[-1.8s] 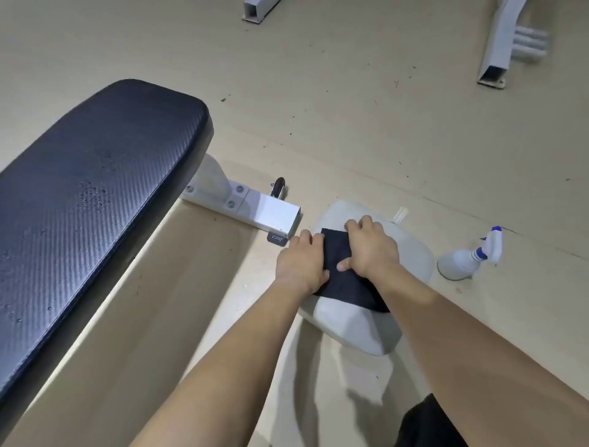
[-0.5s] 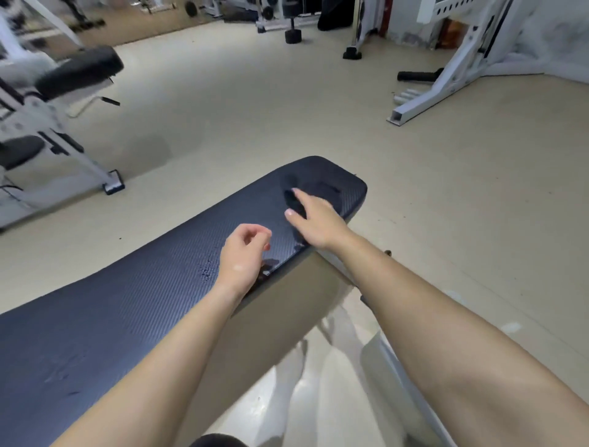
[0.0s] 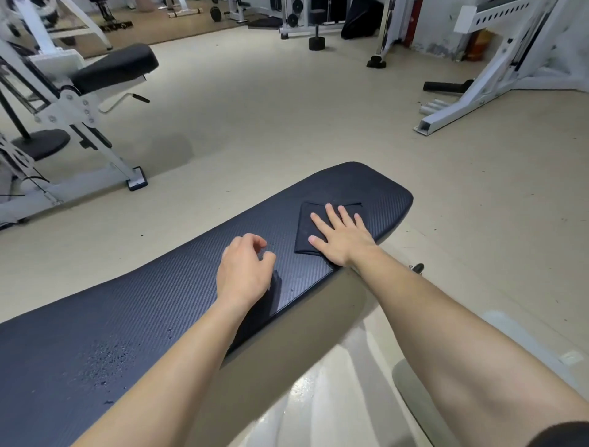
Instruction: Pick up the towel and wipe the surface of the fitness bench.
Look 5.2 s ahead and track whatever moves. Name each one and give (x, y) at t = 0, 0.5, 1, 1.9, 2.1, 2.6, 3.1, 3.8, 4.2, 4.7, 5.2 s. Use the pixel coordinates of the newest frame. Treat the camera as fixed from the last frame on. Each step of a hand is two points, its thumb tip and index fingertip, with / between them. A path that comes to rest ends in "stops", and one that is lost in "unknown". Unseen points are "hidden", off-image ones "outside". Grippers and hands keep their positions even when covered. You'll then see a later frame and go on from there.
dark folded towel: (328, 228) (315, 254) (354, 192) (373, 200) (359, 182) (280, 206) (237, 271) (283, 258) (257, 228) (162, 318) (244, 293)
left hand: (266, 251)/(263, 245) (275, 243)/(274, 238) (292, 238)/(293, 242) (298, 229)/(291, 229) (296, 227)/(288, 235) (291, 244)/(289, 243) (209, 275)/(222, 260) (317, 245)/(309, 220) (281, 213)/(272, 194) (193, 289)/(178, 265) (275, 272)/(264, 244)
right hand: (311, 236)/(315, 212) (305, 267)/(304, 237) (338, 194)/(347, 179) (359, 201)/(366, 185) (345, 185)/(354, 172) (269, 213)/(266, 196) (218, 299)/(215, 267) (331, 226)/(331, 213) (304, 220)/(316, 210) (275, 240)/(284, 234) (252, 236)/(257, 226)

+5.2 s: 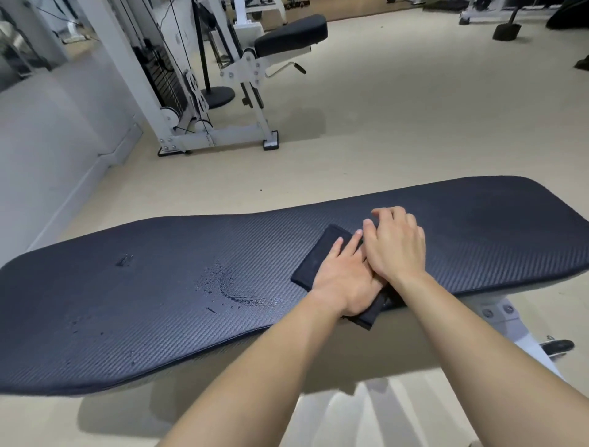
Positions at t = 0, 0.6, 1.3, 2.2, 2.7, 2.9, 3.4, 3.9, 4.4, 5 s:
dark folded towel: (342, 274) (138, 333) (260, 262) (57, 305) (130, 324) (153, 326) outside (81, 254) (126, 297) (26, 292)
left hand: (384, 266)/(380, 234) (174, 306)/(162, 278) (293, 266)/(297, 232) (91, 278)/(84, 258) (180, 299)/(172, 269) (195, 309)/(199, 279) (27, 295)/(6, 283) (105, 230)/(97, 218) (162, 281)/(160, 251) (56, 264)/(46, 249)
right hand: (372, 221)/(378, 213) (223, 271)/(233, 254) (272, 230)/(283, 221) (151, 271)/(166, 245) (193, 263)/(202, 236) (170, 261)/(180, 235) (76, 301)/(86, 271) (141, 257)/(146, 233) (145, 246)/(153, 228) (152, 263)/(160, 243)

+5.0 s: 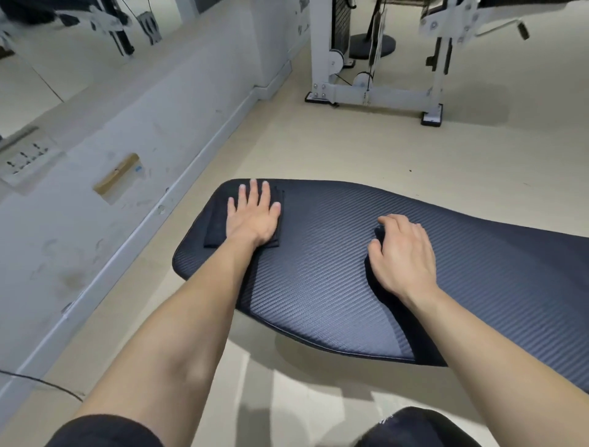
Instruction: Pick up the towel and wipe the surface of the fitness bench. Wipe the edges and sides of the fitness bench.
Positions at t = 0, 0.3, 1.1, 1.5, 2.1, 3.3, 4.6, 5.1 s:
dark folded towel: (244, 218) (343, 256) (396, 269) outside outside outside outside outside
left hand: (274, 203)/(263, 183) (390, 252)/(384, 222) (443, 256)/(420, 225) outside outside outside outside outside
right hand: (379, 241)/(384, 220) (405, 240)/(415, 220) (489, 288)/(492, 262) outside outside outside outside outside

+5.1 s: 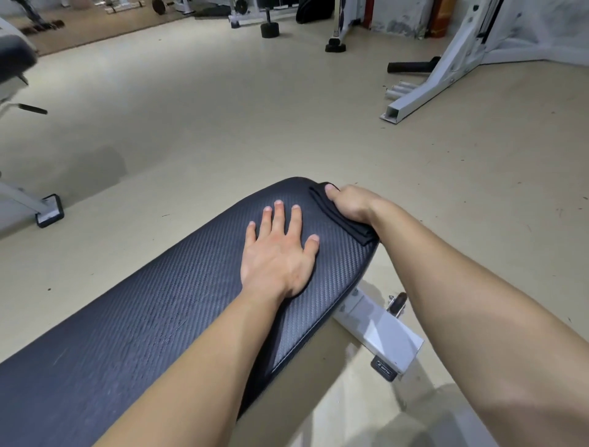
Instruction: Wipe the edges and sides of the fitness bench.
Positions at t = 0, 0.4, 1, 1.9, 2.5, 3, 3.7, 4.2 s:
dark folded towel: (342, 216) (361, 248) (335, 290) (245, 387) (275, 329) (271, 253) (294, 321) (290, 347)
left hand: (312, 232)/(294, 202) (311, 239)/(297, 209) (300, 290)/(297, 252) outside (274, 429)/(281, 373) (140, 359)/(168, 337) (352, 444)/(336, 361) (274, 421)/(307, 409)
right hand: (327, 183)/(336, 199) (371, 235)/(384, 234) (337, 281)/(361, 279) (231, 391)/(215, 413) (286, 323)/(289, 280) (231, 240)/(244, 208) (299, 342)/(284, 301) (283, 376)/(279, 324)

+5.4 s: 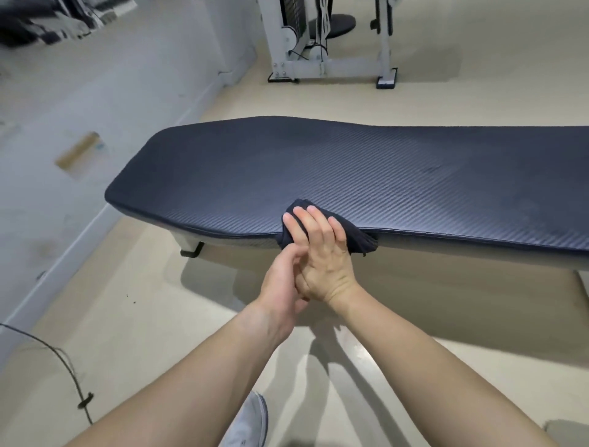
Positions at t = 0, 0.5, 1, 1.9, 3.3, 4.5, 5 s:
dark folded towel: (324, 229) (483, 243) (465, 236) (221, 234) (127, 205) (149, 141) (122, 188)
left hand: (308, 250)/(325, 254) (509, 249)/(509, 254) (429, 235)/(453, 250) (180, 226)/(203, 213) (126, 201)/(139, 213) (144, 134)/(158, 148) (113, 184)/(125, 192)
right hand: (293, 249)/(293, 208) (462, 251)/(470, 210) (435, 239)/(437, 206) (191, 233)/(178, 235) (111, 164)/(116, 161) (156, 114)/(165, 119) (127, 130)/(143, 137)

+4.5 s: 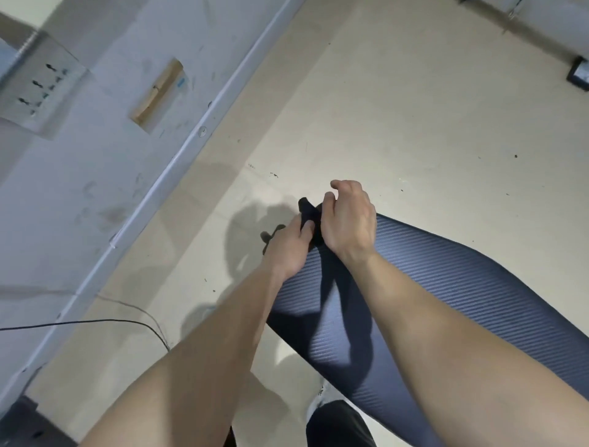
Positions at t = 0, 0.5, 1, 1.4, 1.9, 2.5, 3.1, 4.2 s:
dark folded towel: (308, 219) (272, 291) (322, 218) (372, 212) (451, 243) (425, 239) (508, 256) (509, 281)
left hand: (310, 219)/(313, 223) (268, 294)/(268, 282) (318, 210)/(319, 209) (398, 216)/(381, 226) (462, 235)/(445, 245) (445, 232)/(420, 237) (550, 256)/(555, 284) outside
right hand: (334, 193)/(334, 183) (294, 216)/(302, 211) (373, 230)/(381, 222) (441, 227)/(442, 219) (481, 273)/(512, 281) (469, 276)/(500, 285) (555, 267)/(557, 262) (504, 259)/(482, 276)

